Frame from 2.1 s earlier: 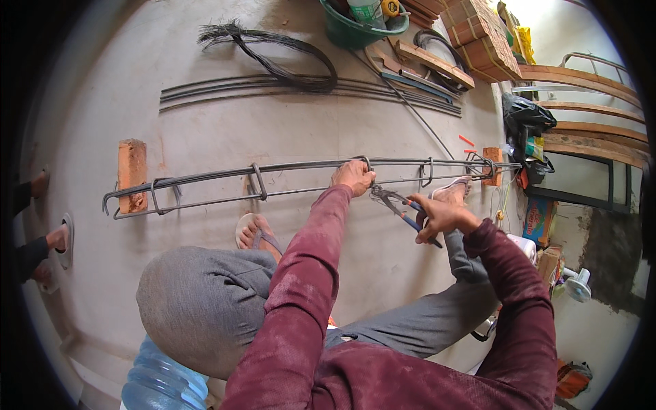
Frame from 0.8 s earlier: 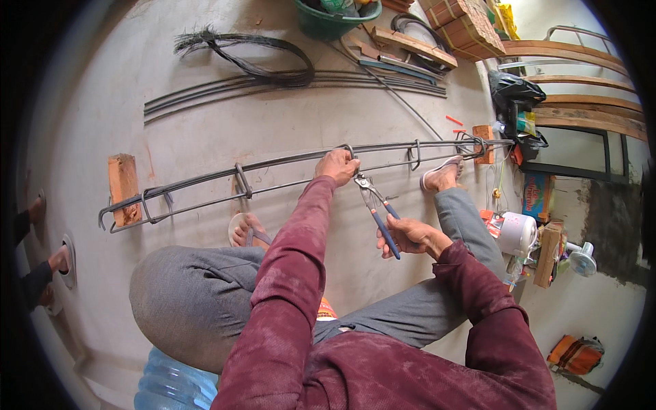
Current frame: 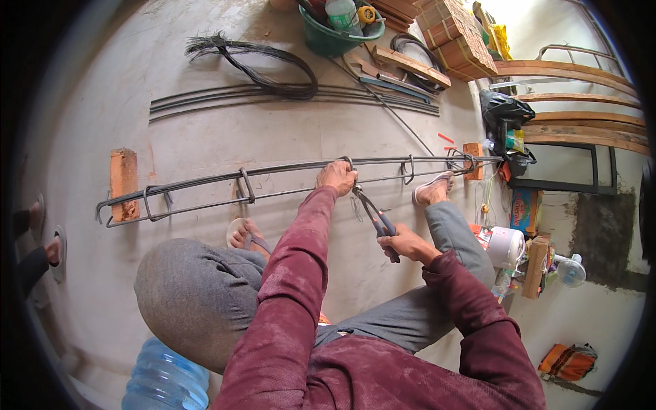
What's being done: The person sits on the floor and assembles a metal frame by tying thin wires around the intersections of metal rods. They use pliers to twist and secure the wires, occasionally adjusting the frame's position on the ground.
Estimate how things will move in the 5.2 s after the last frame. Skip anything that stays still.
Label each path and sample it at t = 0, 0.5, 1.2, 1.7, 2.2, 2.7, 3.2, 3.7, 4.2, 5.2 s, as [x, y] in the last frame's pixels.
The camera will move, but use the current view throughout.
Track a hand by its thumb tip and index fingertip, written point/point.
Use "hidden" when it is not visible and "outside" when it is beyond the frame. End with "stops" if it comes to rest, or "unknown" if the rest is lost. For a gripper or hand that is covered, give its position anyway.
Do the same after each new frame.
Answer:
blue-handled pliers: [375, 216] [376, 217] [371, 220] [355, 243] [339, 214] [332, 227] stops
long rebar frame with stirrups: [310, 177] [311, 179] [328, 178] stops
orange and white putty tub: [324, 319] [324, 319] [324, 319] [324, 319] hidden hidden hidden hidden [377, 281] [398, 273]
left hand: [356, 173]/[349, 178] [355, 173]/[346, 178] [357, 198]/[345, 202] [350, 199]/[344, 201] [420, 182]/[397, 185] [213, 223]/[221, 217] [247, 314]/[248, 319] [271, 318]/[271, 321] [284, 309]/[280, 313] [268, 326]/[261, 321]
right hand: [380, 242]/[386, 246] [380, 235]/[375, 243] [357, 235]/[359, 243] [348, 249]/[349, 248] [349, 218]/[347, 215] [332, 269]/[332, 264] [407, 80]/[406, 73] [392, 85]/[386, 76] [396, 105]/[384, 98] [338, 192]/[332, 163]

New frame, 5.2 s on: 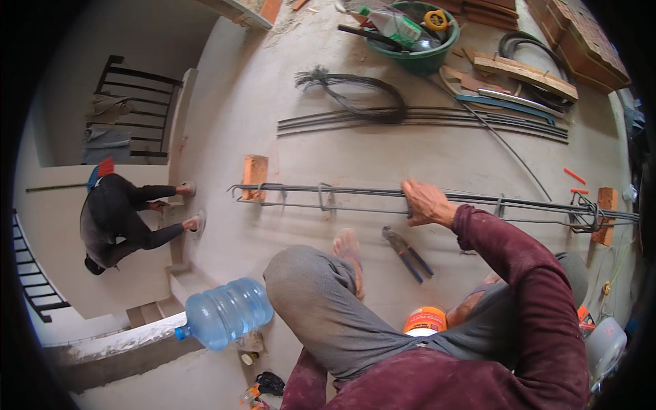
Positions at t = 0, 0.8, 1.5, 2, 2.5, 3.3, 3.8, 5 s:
long rebar frame with stirrups: [390, 202] [368, 197] [377, 188] [386, 188] [393, 182] [381, 189] [399, 188] [355, 241]
left hand: [314, 304]/[319, 300] [284, 196]/[293, 181] [282, 187]/[291, 183] [281, 181]/[293, 178] [310, 195]/[319, 192] [326, 191]/[335, 192] [312, 195]/[321, 191] [445, 212]/[449, 180]
right hand: [413, 219]/[410, 190] [417, 195]/[421, 188] [407, 163]/[424, 180] [411, 162]/[430, 177] [466, 194]/[470, 169] [440, 207]/[446, 206] [440, 201]/[439, 197] [489, 189]/[491, 160]

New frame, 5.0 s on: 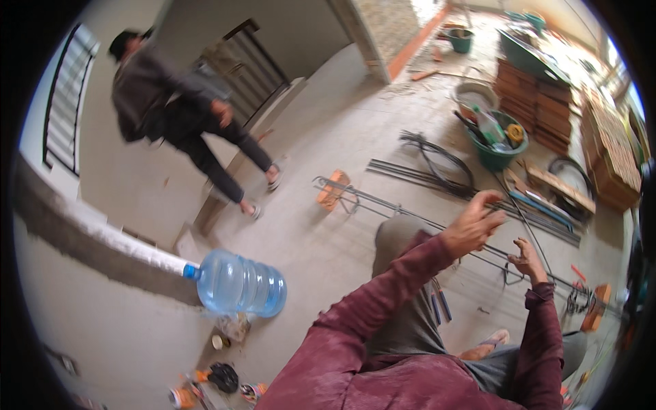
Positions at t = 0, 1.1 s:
left hand: [504, 216]/[506, 205] [513, 224]/[511, 219]
right hand: [512, 258]/[518, 238] [512, 237]/[515, 218]

